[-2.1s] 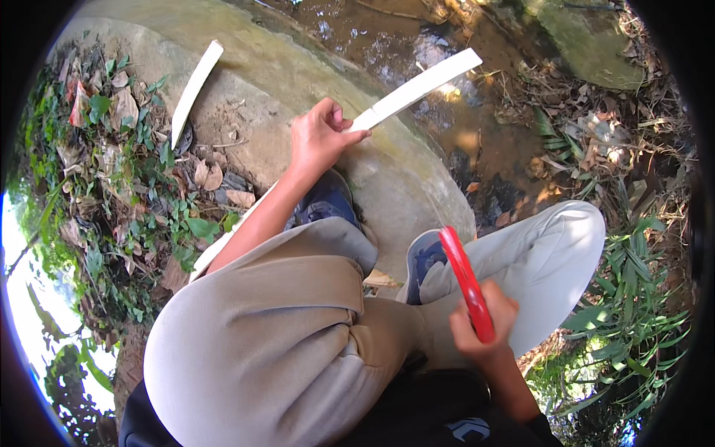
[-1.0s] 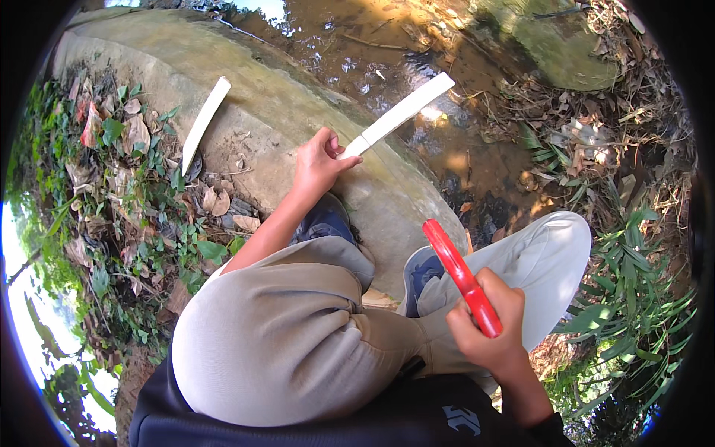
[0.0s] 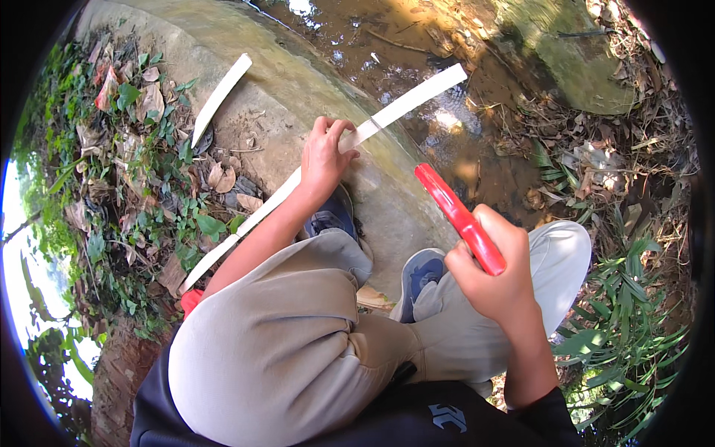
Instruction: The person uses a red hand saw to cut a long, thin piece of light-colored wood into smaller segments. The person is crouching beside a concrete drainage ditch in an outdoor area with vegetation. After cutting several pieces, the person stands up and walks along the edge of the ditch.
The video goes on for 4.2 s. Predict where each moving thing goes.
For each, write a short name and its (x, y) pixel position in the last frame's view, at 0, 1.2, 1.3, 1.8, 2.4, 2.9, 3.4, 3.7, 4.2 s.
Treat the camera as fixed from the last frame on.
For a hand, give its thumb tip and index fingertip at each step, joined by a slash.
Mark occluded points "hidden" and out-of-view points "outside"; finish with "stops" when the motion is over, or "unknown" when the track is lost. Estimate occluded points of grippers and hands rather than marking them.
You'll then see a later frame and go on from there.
red-handled hand saw: (441, 194) (444, 192) (447, 201) (461, 226) (443, 217) (451, 237) (427, 205) (448, 230) (431, 219)
long pale wood strip: (302, 173) (364, 136) (373, 143) (372, 145) (372, 146) (304, 184) (302, 186) (303, 183) (301, 190)
left hand: (358, 149)/(351, 130) (353, 148)/(349, 141) (357, 154)/(357, 146) (362, 160)/(366, 147) stops
right hand: (456, 246)/(479, 250) (462, 236)/(482, 235) (461, 248)/(481, 248) (466, 283)/(482, 290) (442, 274)/(460, 276) (453, 301)/(471, 303) (431, 252)/(449, 257) (449, 290)/(464, 295) (437, 262)/(454, 267)

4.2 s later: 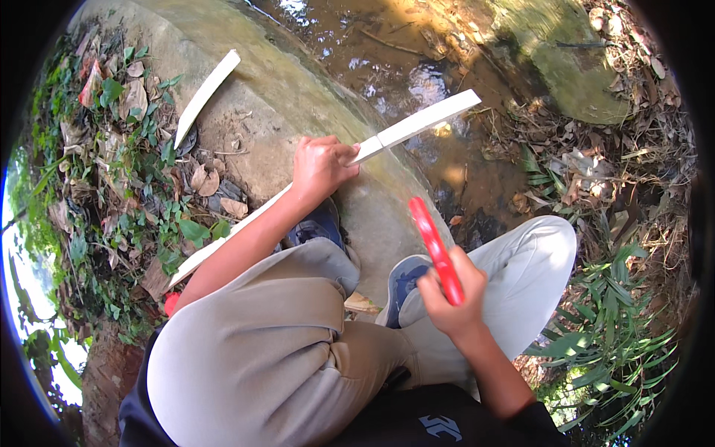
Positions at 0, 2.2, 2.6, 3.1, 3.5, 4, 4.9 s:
red-handled hand saw: (427, 226) (445, 238) (412, 221) (419, 235) (422, 239) (388, 185) (456, 179)
short pale wood piece: hidden hidden hidden (428, 107) (430, 106) (425, 113) (228, 4)
left hand: (356, 157)/(355, 149) (355, 151)/(353, 146) (396, 84)/(385, 59) (439, 116)/(446, 88) (440, 119)/(444, 94) (441, 121)/(444, 97) outside
right hand: (431, 269)/(449, 276) (446, 298)/(465, 306) (411, 288)/(433, 277) (423, 320)/(452, 323) (423, 303)/(444, 308) (402, 246)/(421, 252) (458, 221)/(473, 225)

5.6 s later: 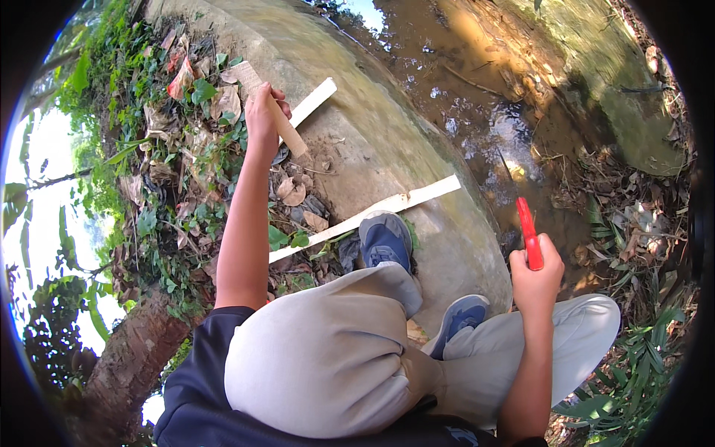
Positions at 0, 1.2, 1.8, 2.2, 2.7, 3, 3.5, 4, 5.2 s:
red-handled hand saw: (525, 215) (522, 204) (523, 201) (521, 196) (512, 179) (504, 187) (498, 186) (500, 187) (500, 279)
short pale wood piece: (269, 108) (294, 101) (239, 82) (244, 70) (283, 82) (312, 151) (304, 186) (318, 183) (410, 191)
left hand: (272, 84)/(278, 94) (286, 77)/(293, 95) (231, 61)/(242, 73) (237, 51)/(248, 61) (253, 64)/(275, 69) (299, 141)/(292, 134) (287, 194)/(277, 198) (319, 197)/(309, 178) (408, 182)/(405, 181)
right hand: (521, 251)/(533, 259) (521, 241)/(532, 249) (523, 236)/(534, 245) (522, 235)/(532, 243) (514, 237)/(524, 245) (507, 240)/(518, 246) (505, 237)/(516, 243) (506, 239)/(518, 245) (490, 328)/(505, 333)

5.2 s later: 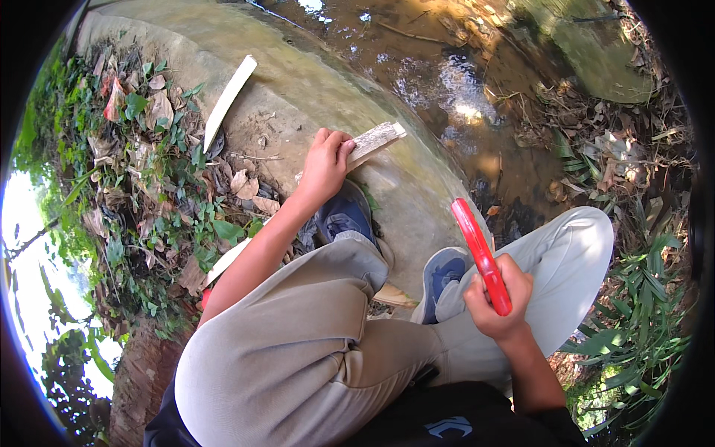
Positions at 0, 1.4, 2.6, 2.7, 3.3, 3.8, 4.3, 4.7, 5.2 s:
red-handled hand saw: (469, 226) (449, 220) (481, 218) (479, 221) (462, 233) (460, 247) (486, 278) (470, 256) (446, 223)
short pale wood piece: (355, 151) (372, 142) (364, 148) (360, 152) stops
left hand: (351, 142)/(348, 142) (386, 145)/(374, 130) (385, 151)/(377, 134) stops
right hand: (470, 282)/(487, 285) (441, 293)/(469, 290) (489, 286)/(505, 293) (486, 291)/(502, 298) (467, 306)/(481, 312) (454, 318)/(479, 318) (479, 353)/(501, 357) (464, 328)/(491, 329) (453, 297)/(474, 301)

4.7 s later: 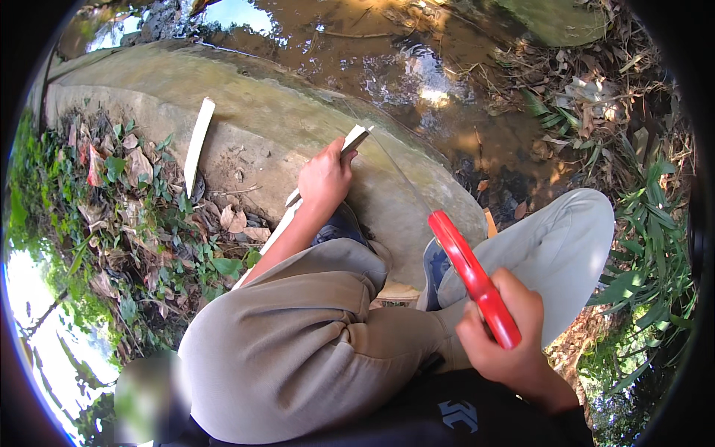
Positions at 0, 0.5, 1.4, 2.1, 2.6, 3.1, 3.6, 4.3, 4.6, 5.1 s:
red-handled hand saw: (449, 237) (419, 211) (468, 141) (474, 145) (472, 144) (470, 137) (435, 150) (442, 136) (413, 121) (398, 102)
long pale wood strip: (281, 226) (281, 226) (281, 226) (281, 226) (281, 226) (281, 226) (286, 219) (259, 255) (258, 269) (222, 257)
short pale wood piece: (333, 162) (330, 162) (193, 140) (200, 131) (202, 130) (196, 147) stops
left hand: (353, 154)/(343, 147) (352, 155)/(343, 145) (202, 136)/(184, 132) (208, 147)/(194, 124) (211, 142)/(199, 117) (153, 141)/(167, 134) (327, 185)/(317, 162) (327, 174)/(312, 153) (295, 209)/(284, 190) (255, 208)/(241, 200)
right hand: (459, 309)/(486, 305) (443, 281)/(464, 280) (487, 193)/(497, 198) (491, 194)/(499, 197) (489, 192)/(501, 197) (491, 188)/(501, 191) (463, 209)/(482, 214) (482, 179)/(489, 184) (469, 168)/(475, 175) (454, 147)/(457, 150)

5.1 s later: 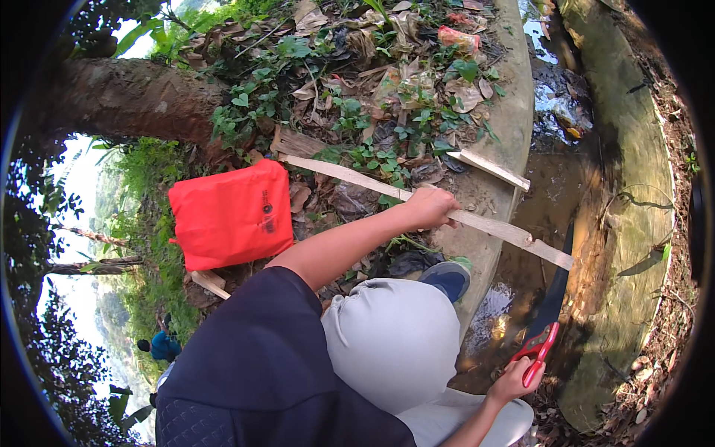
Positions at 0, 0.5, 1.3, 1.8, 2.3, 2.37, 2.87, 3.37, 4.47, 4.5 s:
red-handled hand saw: (547, 324) (591, 328) (582, 346) (577, 345) (568, 346) (567, 346) (565, 348) (561, 345) (558, 339) (559, 339)
long pale wood strip: (430, 203) outside (386, 203) (430, 239) (457, 246) (459, 247) (454, 252) stops
right hand: (529, 358)/(528, 360) (563, 343)/(560, 345) (557, 368)/(553, 375) (551, 368)/(548, 375) (546, 368)/(544, 374) (545, 366)/(543, 373) (541, 369)/(539, 376) (538, 366)/(535, 372) (535, 361)/(534, 370) (534, 360)/(533, 369)

